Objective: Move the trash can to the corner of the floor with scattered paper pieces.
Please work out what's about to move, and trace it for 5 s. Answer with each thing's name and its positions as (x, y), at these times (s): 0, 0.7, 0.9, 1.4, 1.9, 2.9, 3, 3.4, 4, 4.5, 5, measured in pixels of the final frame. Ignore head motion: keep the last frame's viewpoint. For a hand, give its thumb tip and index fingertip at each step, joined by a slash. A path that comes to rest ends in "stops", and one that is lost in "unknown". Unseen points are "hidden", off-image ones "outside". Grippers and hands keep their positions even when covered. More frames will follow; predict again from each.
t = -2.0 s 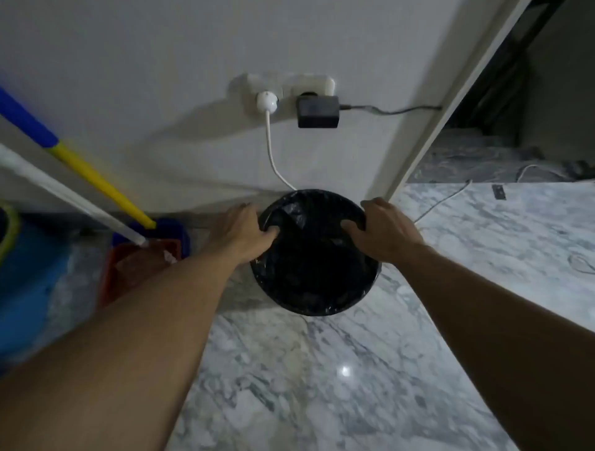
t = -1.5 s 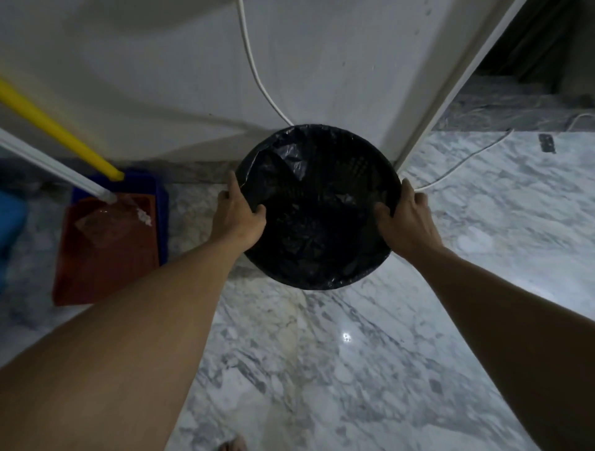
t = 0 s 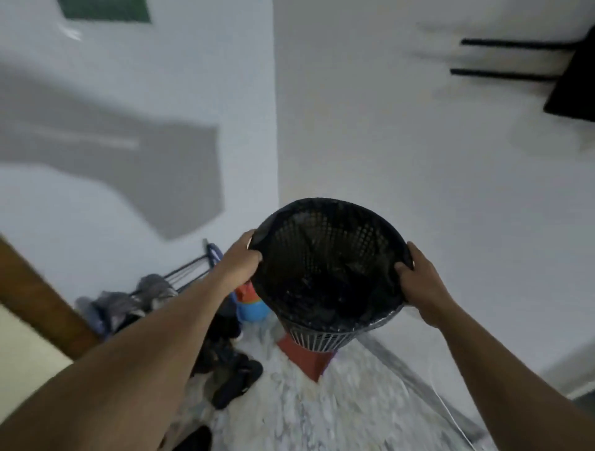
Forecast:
black trash can with liner: (329, 270) outside hidden hidden hidden hidden hidden hidden hidden hidden hidden
right hand: (399, 265)/(393, 249) outside unknown

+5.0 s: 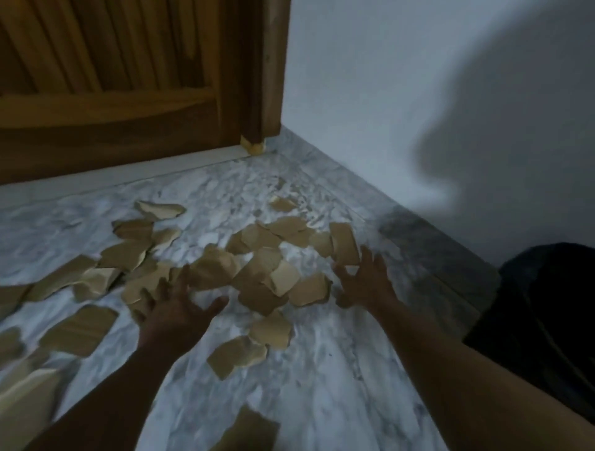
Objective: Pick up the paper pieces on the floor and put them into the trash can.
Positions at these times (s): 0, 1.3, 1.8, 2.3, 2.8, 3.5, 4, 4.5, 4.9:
bunch of torn cardboard pieces: (265, 265) (224, 288) (226, 308) (215, 352) (364, 279) outside hidden hidden hidden
handful of torn cardboard pieces: hidden hidden hidden hidden outside outside outside outside (228, 302)
handful of small cardboard scraps: hidden hidden hidden hidden hidden hidden (372, 397) (335, 365) (305, 277)
left hand: (227, 293)/(182, 262) (191, 284)/(165, 283) (214, 296)/(166, 297) (195, 305)/(195, 306) (368, 204)/(357, 181) outside (397, 296)/(385, 267) (311, 395)/(260, 348) (264, 299)/(233, 260)
right hand: (333, 262)/(361, 247) (229, 275)/(230, 260) (246, 298)/(266, 278) (227, 323)/(247, 298) (413, 227)/(420, 214) outside outside/(592, 223) (308, 352)/(344, 305) (289, 267)/(311, 249)

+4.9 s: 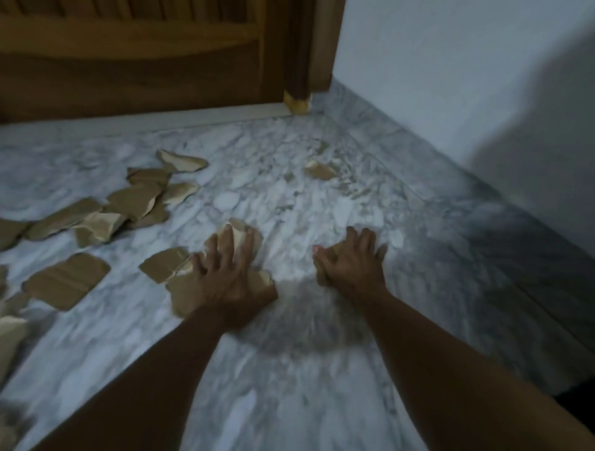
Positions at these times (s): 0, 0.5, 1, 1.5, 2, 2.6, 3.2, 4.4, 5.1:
black trash can with liner: (578, 407) (578, 407) (578, 407) (578, 407) (578, 407) (578, 407) outside (301, 209) (295, 233)
handful of torn cardboard pieces: (214, 276) (214, 230) (196, 252) (127, 375) outside hidden hidden hidden hidden
handful of small cardboard scraps: (335, 260) (303, 182) (282, 213) (288, 303) outside hidden hidden hidden hidden
left hand: (277, 280)/(247, 225) (267, 245)/(236, 214) (251, 246)/(226, 232) (213, 315)/(176, 299) outside/(165, 427) unknown
right hand: (317, 245)/(349, 227) (287, 176)/(313, 154) (271, 207)/(282, 205) (276, 297)/(296, 290) (354, 377)/(371, 351) unknown

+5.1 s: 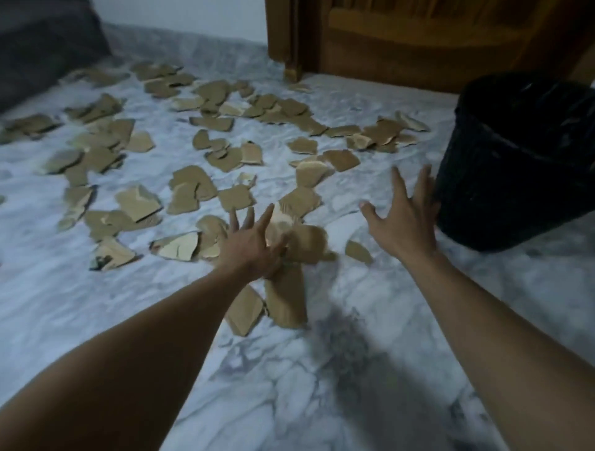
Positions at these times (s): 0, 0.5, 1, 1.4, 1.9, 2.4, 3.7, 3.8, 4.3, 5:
bunch of brown and white cardboard pieces: (279, 237) (259, 247) (255, 251) (253, 263) (327, 158) outside hidden hidden hidden hidden
large bunch of torn cardboard pieces: (186, 200) (186, 200) (186, 200) (186, 200) (186, 200) (186, 200) (186, 200) (186, 200) (184, 204) (161, 200)
left hand: (290, 232)/(271, 204) (242, 252)/(213, 224) (230, 232)/(202, 232) (219, 235)/(215, 241) (302, 130)/(300, 117) outside (227, 290)/(194, 258) (217, 281)/(175, 246) (168, 221)/(118, 185) (150, 194)/(142, 186)
right hand: (361, 200)/(396, 167) (271, 227)/(307, 207) (241, 230)/(282, 201) (232, 237)/(251, 220) (324, 112)/(343, 77) outside (260, 284)/(274, 256) (257, 275)/(274, 245) (220, 209)/(240, 174) (157, 171)/(181, 169)

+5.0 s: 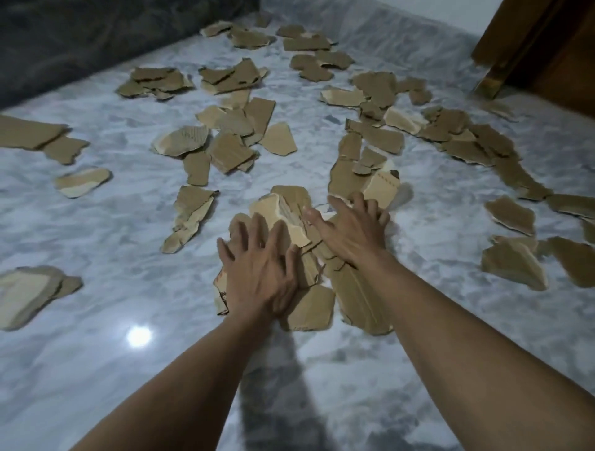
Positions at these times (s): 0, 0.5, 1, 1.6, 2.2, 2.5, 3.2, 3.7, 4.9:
large bunch of torn cardboard pieces: (297, 246) (294, 243) (322, 266) hidden hidden hidden hidden hidden hidden
bunch of torn cardboard pieces: (553, 237) (553, 237) (553, 237) hidden hidden hidden (572, 237) (534, 240) (434, 272)
left hand: (294, 243)/(281, 220) (280, 247)/(248, 224) (318, 255)/(307, 260) unknown
right hand: (309, 206)/(328, 200) (294, 219)/(335, 188) (339, 249)/(357, 225) unknown

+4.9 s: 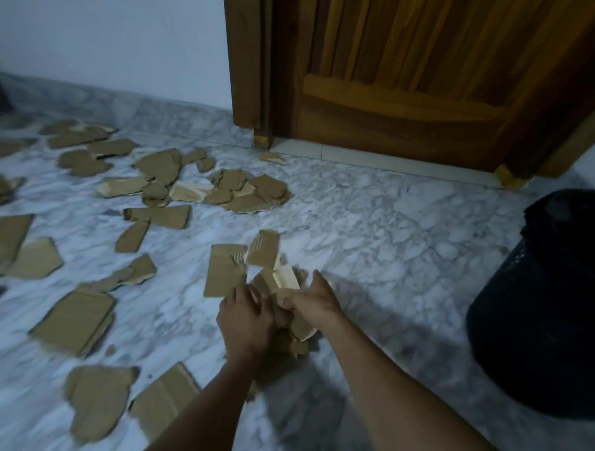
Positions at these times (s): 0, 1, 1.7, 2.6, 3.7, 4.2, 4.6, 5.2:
bunch of torn cardboard pieces: (279, 307) (260, 345) (525, 169) hidden hidden hidden hidden hidden
pile of torn cardboard pieces: (84, 321) (84, 321) (84, 321) (84, 321) (111, 316) (71, 307) (56, 332) (49, 374)
left hand: (265, 292)/(246, 279) (252, 399)/(225, 339) outside/(546, 101) (364, 249)/(360, 223) (144, 317)/(93, 282) outside outside outside
right hand: (280, 298)/(308, 274) (257, 338)/(273, 301) outside (533, 159)/(545, 131) (179, 280)/(196, 250) (77, 266)/(122, 226) (64, 303)/(79, 260) (22, 324)/(71, 274)

